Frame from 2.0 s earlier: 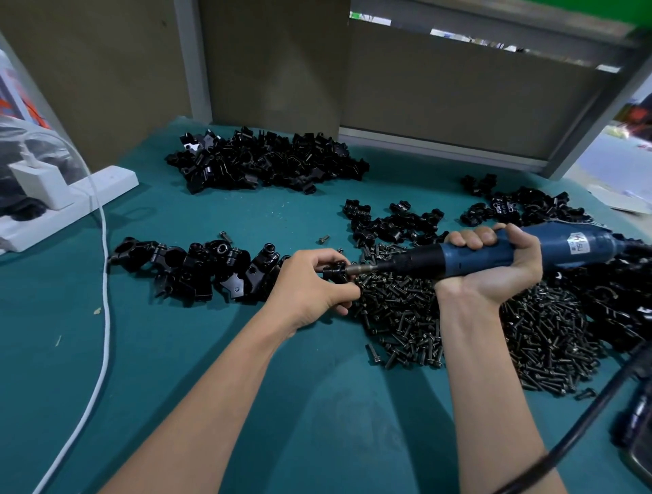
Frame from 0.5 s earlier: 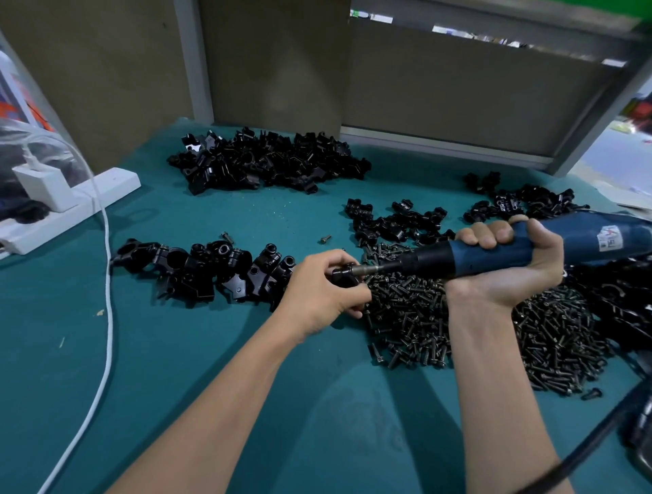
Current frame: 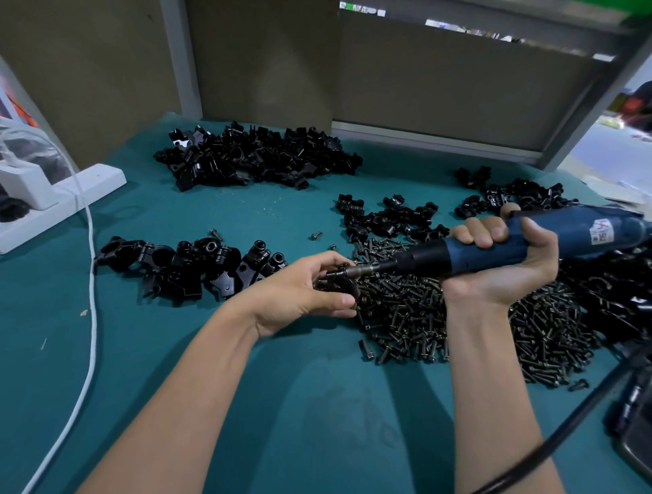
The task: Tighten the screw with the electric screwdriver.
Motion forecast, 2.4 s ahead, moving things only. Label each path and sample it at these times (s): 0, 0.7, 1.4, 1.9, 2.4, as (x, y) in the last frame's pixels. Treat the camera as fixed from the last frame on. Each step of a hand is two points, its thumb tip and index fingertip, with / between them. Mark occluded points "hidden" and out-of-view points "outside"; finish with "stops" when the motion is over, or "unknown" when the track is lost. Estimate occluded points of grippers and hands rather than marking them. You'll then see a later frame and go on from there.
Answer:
black plastic clamp bracket: (335, 285) (330, 270) stops
left hand: (354, 302)/(358, 279) (341, 282)/(351, 263) (345, 286)/(355, 265) (349, 272)/(355, 266) (347, 271)/(352, 263)
right hand: (515, 221)/(505, 217) (530, 227)/(524, 213) (522, 230)/(515, 222) (518, 232)/(511, 224) (510, 233)/(503, 228)

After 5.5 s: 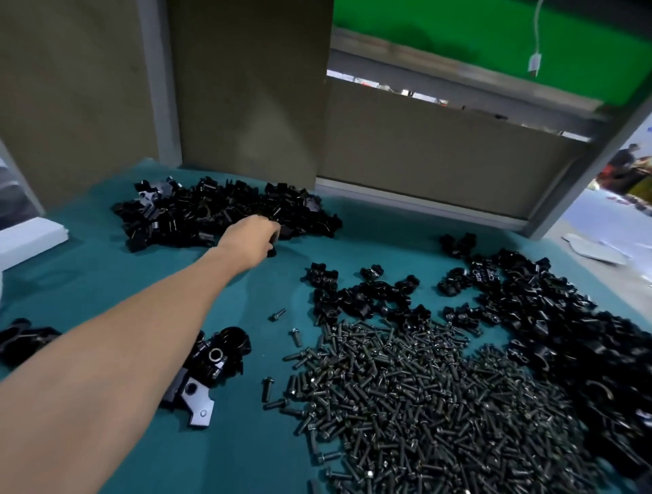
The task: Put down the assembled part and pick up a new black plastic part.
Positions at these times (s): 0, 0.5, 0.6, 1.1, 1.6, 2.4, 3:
black plastic clamp bracket: (271, 242) (298, 273) (301, 282) (313, 372) (305, 358) stops
left hand: (267, 241)/(270, 238) (291, 271)/(307, 266) (298, 279)/(310, 280) (316, 366)/(324, 342) (311, 358)/(320, 325) (314, 360)/(324, 330) (314, 363)/(323, 333)

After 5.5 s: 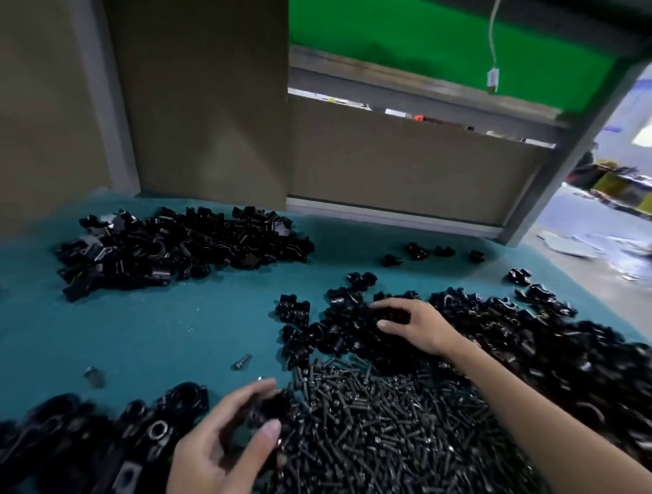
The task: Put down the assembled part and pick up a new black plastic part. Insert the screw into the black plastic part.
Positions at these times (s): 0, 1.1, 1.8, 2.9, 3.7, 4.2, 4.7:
black plastic clamp bracket: hidden (255, 400) (254, 403) (269, 414) (272, 418) (256, 412) (271, 418)
small black clamp cap: hidden (268, 380) (260, 389) (276, 400) (278, 404) (264, 399) (280, 405)
dark metal screw: hidden hidden hidden (383, 394) (279, 395) (250, 389) (269, 389)

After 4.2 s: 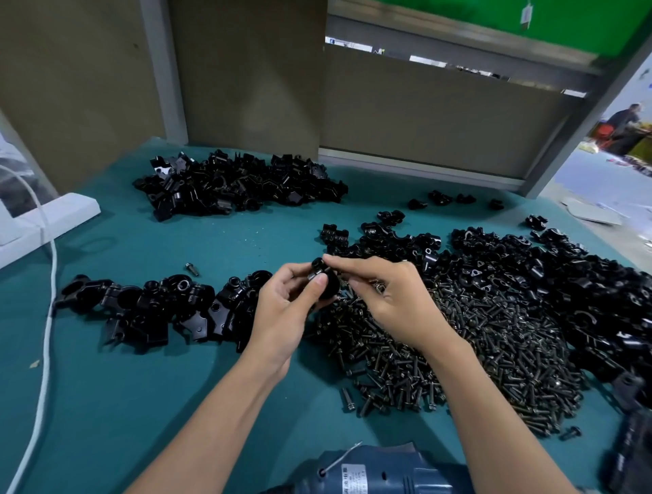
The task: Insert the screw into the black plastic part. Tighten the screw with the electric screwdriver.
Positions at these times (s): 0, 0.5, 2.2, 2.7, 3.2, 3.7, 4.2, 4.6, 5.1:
blue electric screwdriver: (397, 475) (397, 475) outside (479, 373) (544, 264) (503, 266) (498, 274) (500, 275) (511, 274)
black plastic clamp bracket: (324, 284) (335, 289) (322, 283) (316, 289) (330, 302) (328, 310) (329, 316) (332, 320) (332, 324)
small black clamp cap: (329, 276) (341, 280) (333, 278) (328, 283) (342, 296) (340, 305) (340, 312) (343, 316) (344, 321)
dark metal screw: hidden (423, 295) (343, 280) hidden hidden hidden hidden hidden hidden
left hand: (324, 277)/(323, 268) (332, 281)/(333, 276) (315, 272)/(325, 265) (338, 297)/(334, 277) (352, 318)/(351, 293) (353, 328)/(355, 296) (358, 343)/(361, 306) (356, 346)/(358, 314) (356, 350)/(363, 313)
right hand: (352, 280)/(328, 253) (423, 296)/(431, 295) (385, 480)/(377, 465) unknown

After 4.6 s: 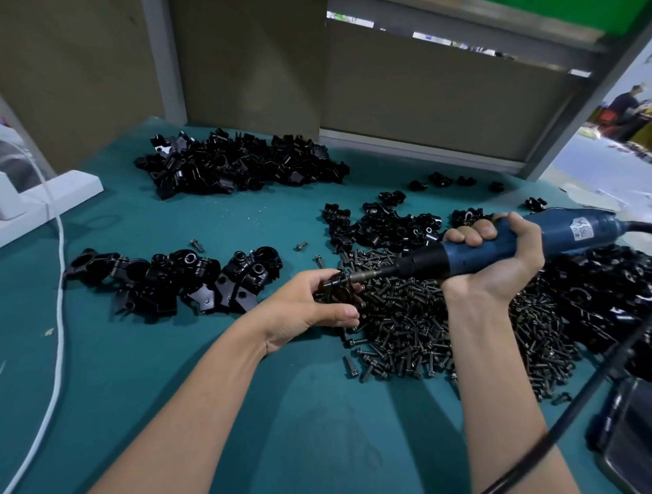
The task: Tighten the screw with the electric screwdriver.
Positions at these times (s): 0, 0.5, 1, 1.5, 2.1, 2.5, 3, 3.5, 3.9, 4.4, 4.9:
blue electric screwdriver: (499, 247) (511, 244) (518, 245) (518, 246) (509, 251) (506, 251) (494, 262) (495, 260) (507, 256) (517, 257) (482, 257)
black plastic clamp bracket: (335, 292) (336, 296) (337, 294) (340, 294) (342, 291) (342, 290) (335, 292) (337, 296) (341, 295) (270, 279) (279, 284)
small black clamp cap: (346, 288) (347, 293) (347, 290) (351, 291) (353, 289) (352, 289) (345, 290) (348, 294) (351, 293) (282, 273) (294, 278)
left hand: (358, 316)/(361, 287) (359, 320)/(365, 285) (367, 308)/(366, 294) (370, 312)/(365, 290) (368, 310)/(362, 284) (365, 312)/(362, 285) (356, 315)/(352, 287) (355, 319)/(354, 291) (362, 319)/(361, 294) (287, 302)/(297, 274) (309, 311)/(312, 274)
right hand: (499, 215)/(496, 223) (518, 219)/(511, 215) (529, 217)/(514, 206) (521, 221)/(516, 219) (515, 223)/(509, 228) (511, 223)/(505, 230) (498, 232)/(491, 241) (501, 232)/(494, 238) (518, 230)/(507, 231) (527, 239)/(520, 221) (486, 234)/(476, 226)

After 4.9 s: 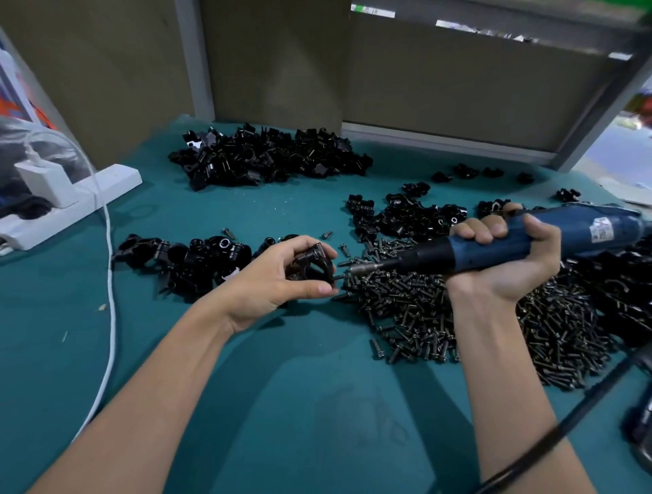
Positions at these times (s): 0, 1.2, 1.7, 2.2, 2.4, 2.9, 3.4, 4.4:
blue electric screwdriver: (511, 241) (506, 246) (516, 247) (523, 246) (525, 245) (516, 246) stops
black plastic clamp bracket: (309, 267) (322, 282) (325, 280) stops
small black clamp cap: (323, 262) (337, 279) (339, 275) stops
left hand: (338, 293)/(340, 258) (344, 307)/(351, 277) (348, 304)/(350, 273) (355, 306)/(355, 274) stops
right hand: (517, 218)/(506, 211) (516, 225)/(502, 220) (523, 227)/(511, 219) stops

